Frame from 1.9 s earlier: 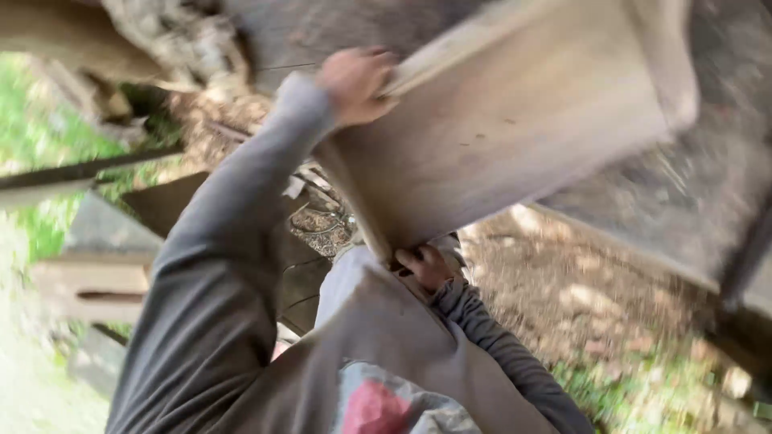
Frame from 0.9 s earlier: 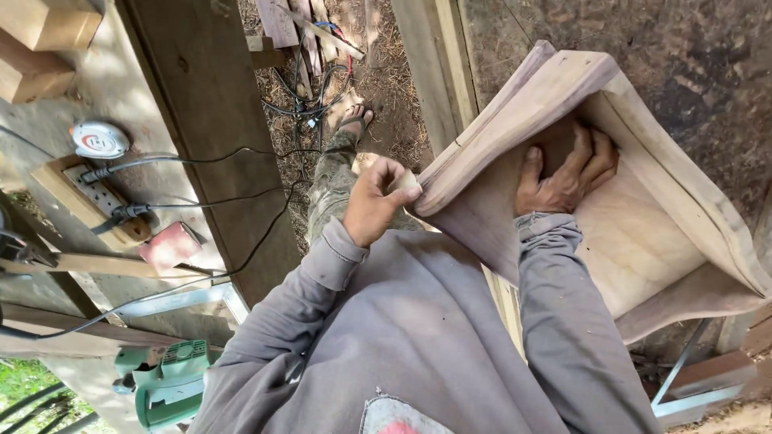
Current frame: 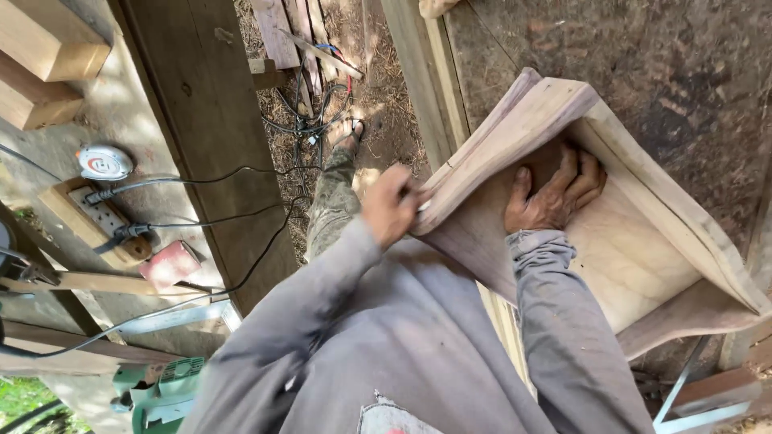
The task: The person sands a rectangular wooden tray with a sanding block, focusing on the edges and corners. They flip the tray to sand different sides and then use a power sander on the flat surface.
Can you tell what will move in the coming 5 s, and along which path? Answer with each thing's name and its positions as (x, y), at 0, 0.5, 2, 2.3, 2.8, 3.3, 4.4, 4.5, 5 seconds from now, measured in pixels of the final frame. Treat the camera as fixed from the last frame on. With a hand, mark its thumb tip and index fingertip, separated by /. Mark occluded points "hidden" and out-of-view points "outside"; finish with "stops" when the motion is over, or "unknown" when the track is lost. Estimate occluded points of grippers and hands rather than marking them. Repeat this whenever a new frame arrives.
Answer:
wooden tray with curved sides: (594, 219) (593, 221) (607, 235) (609, 229) (601, 224) (588, 222) (578, 193) stops
small folded sandpaper piece: (422, 203) (424, 200) (478, 123) (484, 118) (506, 92) (510, 96) (447, 175) (442, 181) (414, 198)
left hand: (424, 193)/(406, 196) (428, 188)/(416, 190) (475, 122)/(475, 119) (494, 111)/(484, 110) (498, 100)/(497, 85) (491, 104)/(493, 93) (445, 168)/(433, 166) (436, 175)/(429, 171) (415, 180)/(408, 180)
right hand: (522, 167)/(566, 145) (520, 167)/(567, 143) (512, 171)/(561, 143) (513, 170)/(561, 141) (515, 168)/(561, 142) (515, 174)/(560, 151) (526, 158)/(576, 136) (524, 157)/(577, 135) (526, 151)/(576, 132)

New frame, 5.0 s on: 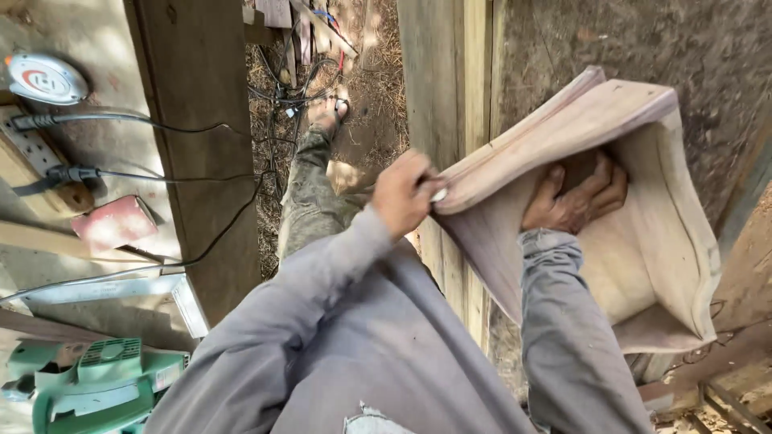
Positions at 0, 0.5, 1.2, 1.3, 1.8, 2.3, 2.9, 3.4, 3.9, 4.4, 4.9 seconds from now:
wooden tray with curved sides: (591, 215) (609, 214) (623, 224) (617, 225) (622, 231) (624, 247) (632, 258) (638, 268) (634, 255) (622, 241) (631, 248)
small folded sandpaper piece: (437, 192) (462, 200) (508, 164) (470, 178) (507, 163) (504, 168) (579, 114) (561, 127) (584, 112) (619, 89) (626, 89)
left hand: (440, 173)/(434, 171) (460, 194)/(450, 189) (486, 166)/(498, 162) (463, 176)/(466, 172) (508, 163)/(501, 158) (502, 169)/(499, 161) (584, 116)/(573, 105) (569, 126)/(552, 118) (583, 99)/(576, 95) (620, 82)/(587, 73) (649, 72)/(604, 75)
right hand: (556, 164)/(602, 154) (567, 154)/(612, 144) (559, 149)/(606, 135) (561, 142)/(609, 132) (557, 151)/(606, 139) (564, 146)/(618, 135) (563, 144)/(627, 130) (561, 144)/(624, 129) stops

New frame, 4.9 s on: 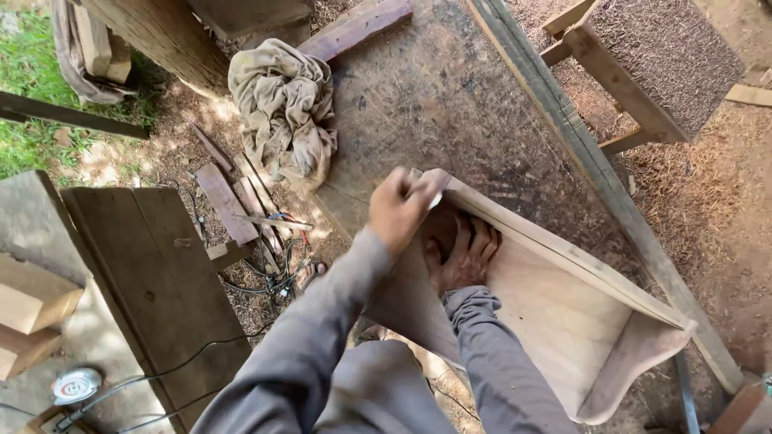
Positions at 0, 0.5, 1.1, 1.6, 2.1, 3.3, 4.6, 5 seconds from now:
wooden tray with curved sides: (531, 295) (517, 287) (528, 290) (524, 291) (536, 292) (550, 270) (540, 282) (543, 281)
small folded sandpaper piece: (433, 199) (399, 246) (449, 176) (425, 193) (405, 255) hidden (679, 305) (714, 294)
left hand: (438, 184)/(414, 197) (406, 233)/(390, 234) (446, 175)/(435, 167) (434, 185)/(419, 181) (420, 243)/(400, 246) (442, 219)/(433, 210) (681, 297)/(694, 298) (722, 286)/(719, 285)
right hand: (427, 243)/(461, 212) (428, 239)/(461, 212) (424, 231)/(461, 207) (422, 228)/(455, 199) (462, 223)/(501, 203) (473, 255)/(511, 225) (513, 276)/(562, 268) (515, 277)/(566, 270)

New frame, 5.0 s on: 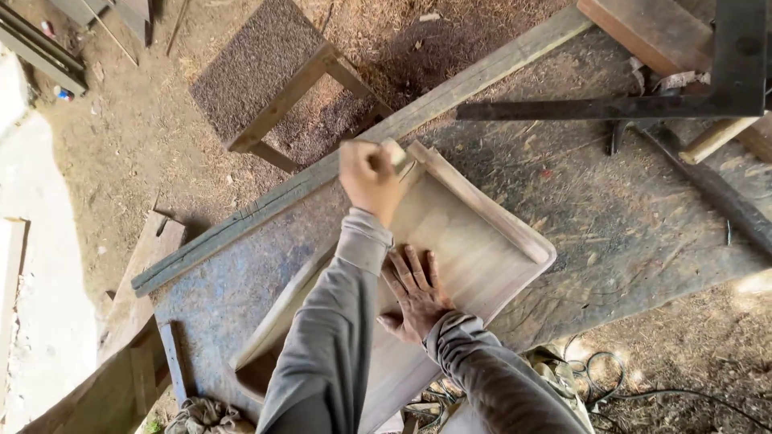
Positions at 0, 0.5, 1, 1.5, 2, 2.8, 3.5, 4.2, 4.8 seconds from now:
wooden tray with curved sides: (396, 289) (399, 294) (400, 287) (400, 292) (397, 294) (401, 272) (395, 277) (394, 271) (379, 272)
small folded sandpaper piece: (393, 153) (414, 176) (415, 169) (406, 189) (416, 173) (280, 303) (268, 322) (255, 315) (312, 374)
left hand: (385, 147)/(378, 158) (409, 174)/(402, 176) (411, 173)/(405, 164) (401, 188)/(395, 186) (414, 169)/(408, 157) (278, 304)/(270, 303) (271, 321)/(260, 315) (256, 315)/(245, 317) (315, 370)/(307, 376)
right hand: (381, 323)/(388, 267) (387, 322)/(391, 265) (387, 322)/(392, 267) (386, 320)/(391, 264) (387, 316)/(389, 260) (380, 312)/(392, 258) (384, 304)/(393, 251) (388, 292)/(393, 243) (398, 281)/(386, 235)

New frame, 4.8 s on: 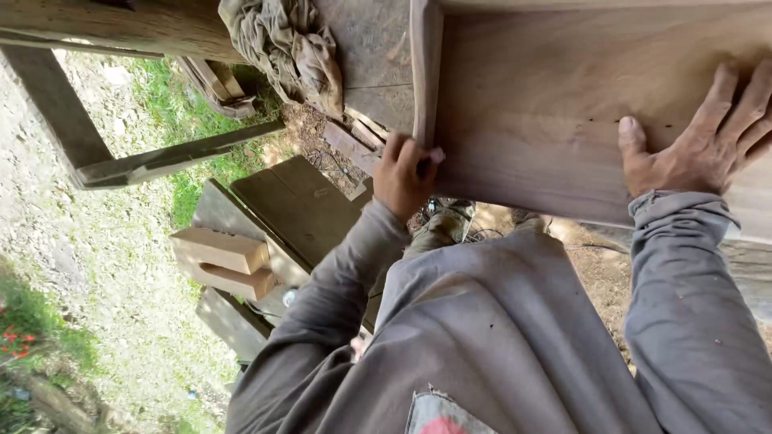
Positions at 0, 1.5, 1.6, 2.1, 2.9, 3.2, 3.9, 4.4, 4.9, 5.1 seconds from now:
wooden tray with curved sides: (627, 102) (632, 60) (629, 63) (611, 25) (565, 28) (558, 35) (558, 32) (578, 32) (581, 26) (564, 23)
small folded sandpaper piece: (433, 157) (417, 171) (422, 170) (400, 179) (418, 177) (395, 170) (408, 162) (481, 175) (435, 172) (411, 180)
left hand: (439, 154)/(426, 154) (424, 166)/(398, 174) (428, 164)/(401, 168) (393, 181)/(387, 180) (428, 178)/(403, 166) (415, 190)/(398, 178) (436, 170)/(403, 163) (504, 187)/(465, 172) (458, 191)/(415, 182) (450, 189)/(393, 183)
right hand: (635, 139)/(732, 70) (607, 120)/(718, 45) (618, 123)/(724, 41) (604, 88)/(660, 11) (501, 111)/(504, 31) (508, 112)/(510, 35) (508, 112)/(518, 34) (515, 105)/(523, 28) (513, 100)/(515, 25) (505, 100)/(504, 23)

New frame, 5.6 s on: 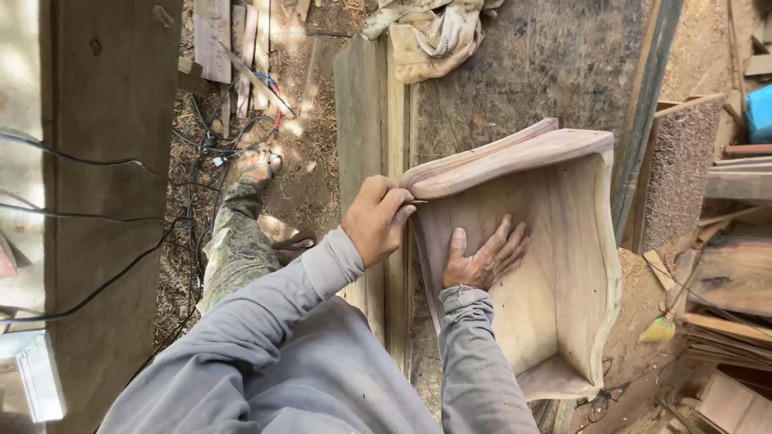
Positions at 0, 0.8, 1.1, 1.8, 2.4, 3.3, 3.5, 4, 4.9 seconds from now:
wooden tray with curved sides: (521, 253) (533, 249) (533, 242) (532, 228) (536, 248) (539, 268) (545, 267) (537, 275) (540, 274)
small folded sandpaper piece: (415, 201) (448, 190) (438, 183) (457, 163) (486, 144) (473, 158) (465, 155) (475, 153) (493, 151)
left hand: (412, 209)/(411, 192) (460, 172)/(452, 165) (448, 170)/(439, 162) (494, 122)/(480, 118) (517, 109)/(510, 102) (504, 132)/(524, 119) (491, 122)/(503, 115) (524, 131)/(541, 119) (544, 116)/(542, 110)
right hand: (457, 227)/(510, 215) (466, 222)/(519, 211) (464, 218)/(518, 205) (467, 200)/(522, 196) (469, 188)/(529, 193) (469, 192)/(524, 199) (471, 192)/(526, 196) (467, 193)/(521, 199) (484, 187)/(527, 196)

